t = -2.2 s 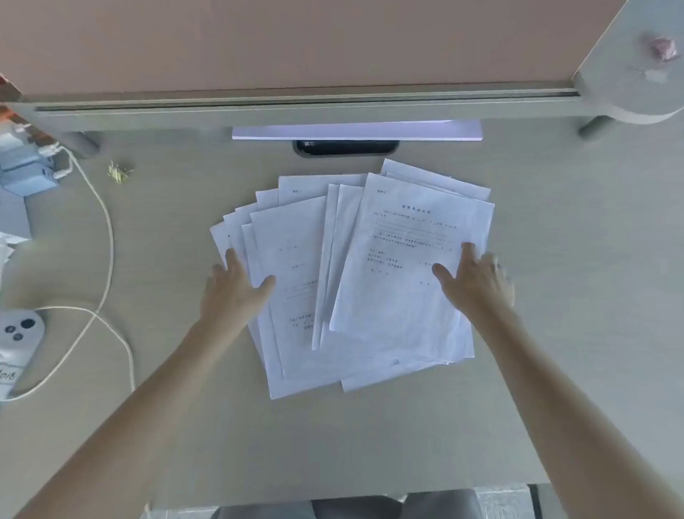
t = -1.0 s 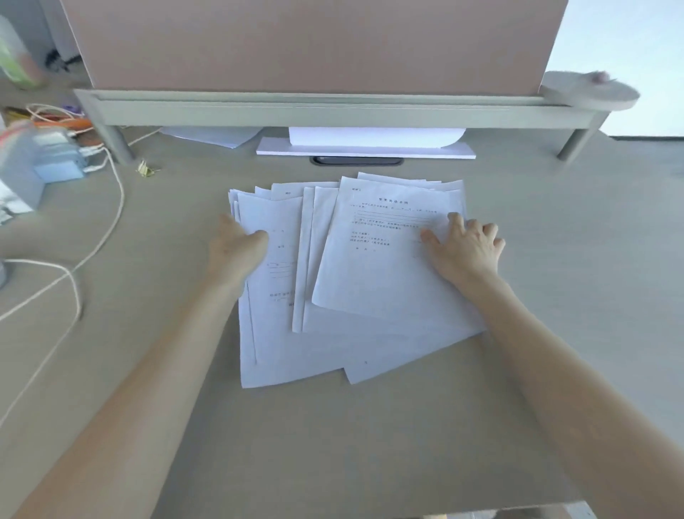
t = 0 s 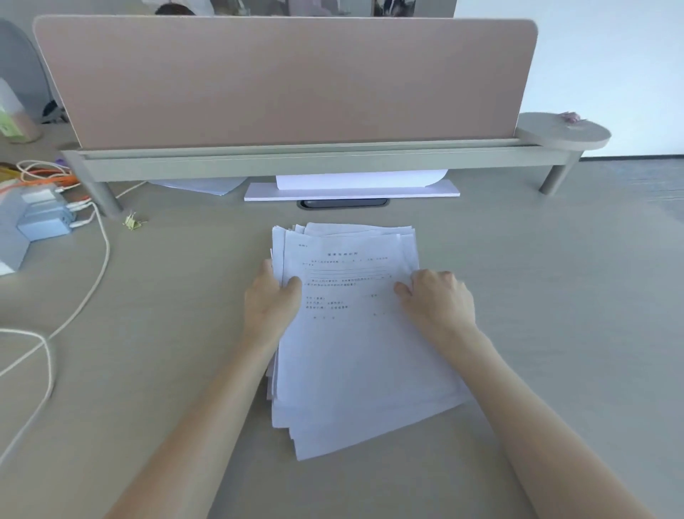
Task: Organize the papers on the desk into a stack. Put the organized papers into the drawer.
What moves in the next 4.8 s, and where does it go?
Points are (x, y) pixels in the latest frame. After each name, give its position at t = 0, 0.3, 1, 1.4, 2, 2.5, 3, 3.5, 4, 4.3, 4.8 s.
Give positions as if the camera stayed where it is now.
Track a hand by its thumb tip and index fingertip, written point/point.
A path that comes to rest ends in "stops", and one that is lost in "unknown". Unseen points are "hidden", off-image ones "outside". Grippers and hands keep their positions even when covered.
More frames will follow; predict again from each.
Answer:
stack of white printed papers: (353, 334) (350, 330) (364, 260) (356, 153) (343, 175) (341, 201) (349, 207) (361, 192) (361, 207) (362, 210) (369, 204)
left hand: (291, 280)/(288, 274) (300, 285)/(296, 273) (291, 243)/(295, 199) (266, 171)/(263, 120) (267, 163)/(265, 136) (270, 164)/(260, 121) (288, 178)/(285, 150) (296, 205)/(296, 178) (275, 175)/(293, 162) (279, 187)/(300, 180) (302, 217)/(327, 218)
right hand: (408, 281)/(421, 299) (410, 284)/(414, 297) (425, 233)/(429, 230) (426, 178)/(424, 157) (406, 167)/(422, 137) (405, 135)/(425, 94) (407, 160)/(422, 131) (410, 209)/(418, 174) (437, 111)/(431, 41) (433, 123)/(464, 29) (433, 196)/(421, 186)

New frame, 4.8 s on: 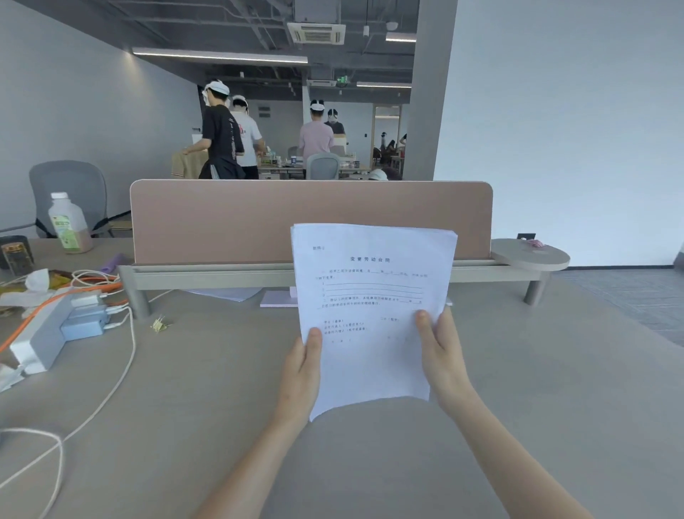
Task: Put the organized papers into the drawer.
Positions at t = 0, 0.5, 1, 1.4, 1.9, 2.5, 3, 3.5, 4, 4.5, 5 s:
stack of white printed papers: (370, 316) (377, 314) (471, 366) outside hidden hidden hidden outside outside outside hidden
left hand: (314, 326)/(335, 326) (325, 324)/(337, 336) (392, 346)/(410, 352) (547, 472)/(570, 477) outside outside outside outside outside outside outside
right hand: (422, 310)/(411, 301) (421, 324)/(428, 342) (522, 352)/(518, 371) outside unknown

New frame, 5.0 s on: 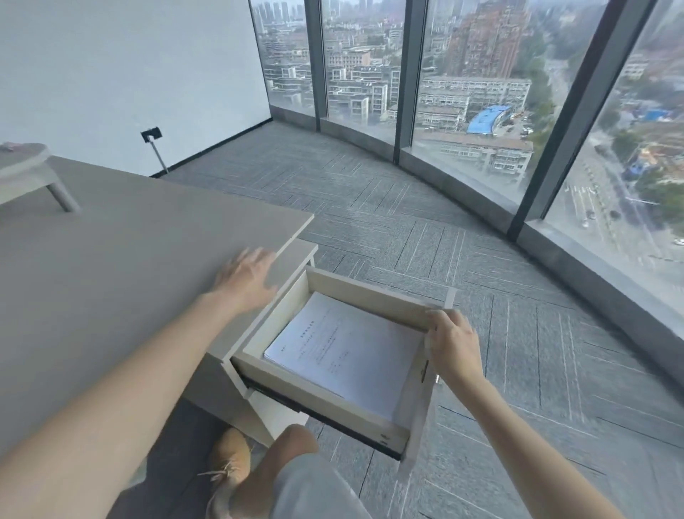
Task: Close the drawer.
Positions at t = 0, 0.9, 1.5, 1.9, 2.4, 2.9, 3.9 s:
light wooden drawer: (369, 375) (343, 360) (316, 346) (302, 338) (282, 328) (278, 314) (278, 304)
left hand: (274, 285)/(271, 254) (267, 292)/(269, 245) (266, 292)/(269, 246) (264, 291)/(269, 247) stops
right hand: (438, 335)/(428, 321) (389, 369)/(402, 316) (334, 353)/(356, 302) (301, 340)/(331, 292) (268, 333)/(304, 283) (261, 327)/(295, 285) (273, 297)/(281, 283)

